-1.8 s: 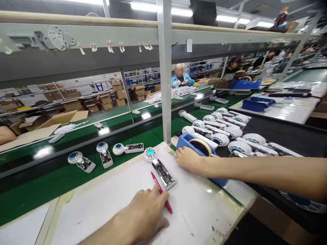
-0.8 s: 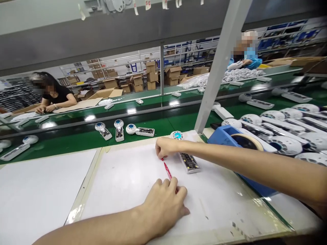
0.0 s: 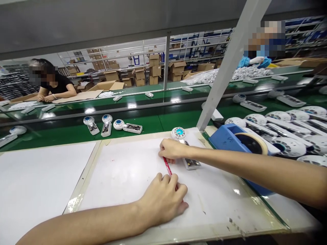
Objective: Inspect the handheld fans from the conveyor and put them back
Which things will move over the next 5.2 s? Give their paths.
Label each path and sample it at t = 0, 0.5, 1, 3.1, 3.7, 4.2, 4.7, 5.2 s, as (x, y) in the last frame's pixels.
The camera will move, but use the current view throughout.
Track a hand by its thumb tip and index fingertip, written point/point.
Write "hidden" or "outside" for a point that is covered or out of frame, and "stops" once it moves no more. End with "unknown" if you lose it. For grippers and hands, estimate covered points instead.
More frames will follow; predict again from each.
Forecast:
red pen: (169, 170) (171, 170) (172, 174) (210, 152) hidden hidden hidden hidden
white handheld fan: (128, 127) (128, 127) (128, 127) (109, 95) (125, 59) (128, 63) (129, 69) (138, 76)
white handheld fan: (215, 114) (215, 114) (215, 114) (169, 112) (169, 55) (160, 53) stops
left hand: (187, 204)/(177, 190) (187, 206)/(178, 193) (191, 218)/(181, 203) (112, 95)/(117, 95) (138, 79)/(124, 61) (139, 80)/(126, 63) (141, 82)/(130, 69) (144, 85)/(134, 74)
right hand: (164, 156)/(166, 159) (164, 157)/(166, 157) (165, 158)/(169, 157) (162, 110)/(164, 110) (167, 79)/(167, 65) (162, 82)/(162, 67) (166, 83)/(164, 69) (166, 79)/(162, 71)

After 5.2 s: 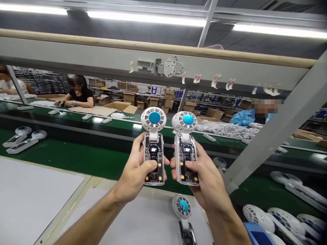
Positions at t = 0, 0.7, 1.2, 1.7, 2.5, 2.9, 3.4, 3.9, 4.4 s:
white handheld fan: (154, 146) (168, 139) (101, 143) (122, 140) (86, 123) stops
white handheld fan: (186, 148) (203, 137) hidden hidden (101, 138) stops
white handheld fan: hidden hidden (161, 149) (161, 149) (144, 154) (142, 147) (164, 137) (167, 136) (164, 134)
white handheld fan: hidden hidden (193, 152) (190, 155) (187, 158) (188, 162) (238, 120) (219, 109) (204, 118)
left hand: (158, 158)/(151, 134) (165, 156)/(149, 141) (115, 134)/(109, 136) (137, 141)/(130, 141) (145, 156)/(141, 153) (148, 148)/(146, 148) (167, 148)/(159, 131) (171, 150)/(160, 127) (167, 149)/(158, 127)
right hand: (183, 157)/(180, 138) (195, 147)/(195, 135) unknown

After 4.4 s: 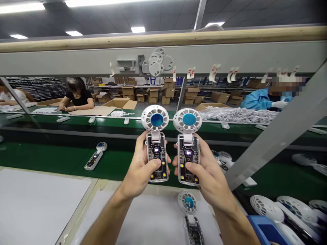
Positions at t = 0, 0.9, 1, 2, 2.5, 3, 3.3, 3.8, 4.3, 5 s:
white handheld fan: hidden hidden hidden hidden (148, 146) (152, 158) (139, 154) (70, 147) stops
white handheld fan: (189, 146) (193, 145) (194, 145) (227, 157) (240, 162) (194, 158) stops
white handheld fan: hidden hidden hidden (177, 162) (177, 162) (177, 162) (177, 162) (158, 161) (159, 152) (168, 141)
white handheld fan: hidden hidden hidden (188, 163) (188, 163) (188, 163) (176, 160) (180, 153) (187, 139) (205, 135)
left hand: (162, 157)/(153, 132) (165, 158)/(155, 134) (164, 158)/(156, 135) (160, 149)/(150, 142) (152, 150)/(145, 147) (152, 156)/(149, 153) (141, 156)/(138, 148) (159, 158)/(153, 160) (159, 166)/(157, 152) (167, 157)/(159, 135)

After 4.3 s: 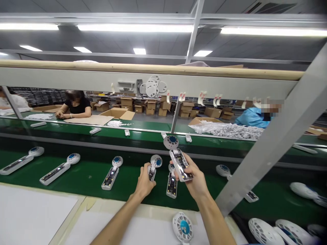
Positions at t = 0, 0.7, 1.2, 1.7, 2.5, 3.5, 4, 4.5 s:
white handheld fan: (153, 168) (158, 163) (152, 161) (149, 162) (148, 163) (157, 161) (156, 155) (153, 155)
white handheld fan: (178, 159) (192, 158) (180, 162) (172, 166) (178, 163) (206, 187) (199, 173) (194, 164)
left hand: (154, 182)/(152, 166) (161, 173)/(154, 150) (156, 172)/(151, 148) (156, 173)/(152, 148) (157, 172)/(151, 149) (159, 175)/(154, 150) (159, 176)/(154, 149) (157, 171)/(153, 150)
right hand: (184, 168)/(178, 152) (184, 163)/(186, 148) (179, 169)/(181, 150) (176, 170)/(178, 150) (180, 169)/(184, 148) (200, 168)/(196, 163) unknown

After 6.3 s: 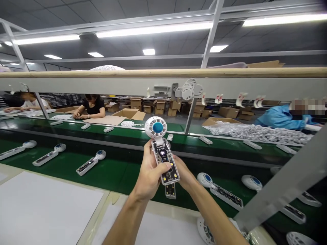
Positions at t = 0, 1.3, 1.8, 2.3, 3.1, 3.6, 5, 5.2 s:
white handheld fan: hidden hidden (252, 200) (208, 197) (193, 212) stops
white handheld fan: hidden (215, 159) (241, 160) (262, 163) (269, 164) (258, 163) (208, 162) (208, 161)
white handheld fan: (220, 191) (220, 191) (220, 191) (220, 191) (192, 172) (180, 165) (181, 163) (180, 162)
left hand: (172, 163)/(159, 140) (189, 172)/(173, 148) unknown

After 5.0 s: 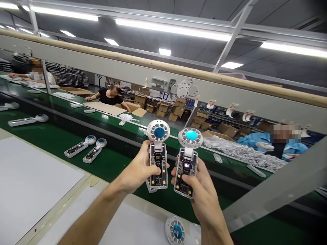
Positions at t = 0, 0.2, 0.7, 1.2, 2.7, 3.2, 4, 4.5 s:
white handheld fan: (188, 163) (188, 163) (190, 163) (188, 163) (201, 185) (180, 179) (169, 175) (161, 168)
white handheld fan: (158, 154) (158, 153) (157, 154) (159, 157) (157, 157) (150, 164) (145, 170) (132, 169)
white handheld fan: (151, 186) (151, 186) (151, 186) (151, 186) (151, 186) (151, 186) (151, 186) (70, 141)
left hand: (164, 170)/(159, 144) (161, 168)/(157, 143) (163, 169)/(158, 144) (165, 171)/(161, 148) (165, 158)/(159, 149) unknown
right hand: (182, 170)/(183, 155) (182, 170)/(185, 153) (185, 169)/(189, 151) (184, 170)/(188, 151) (203, 173)/(189, 162) unknown

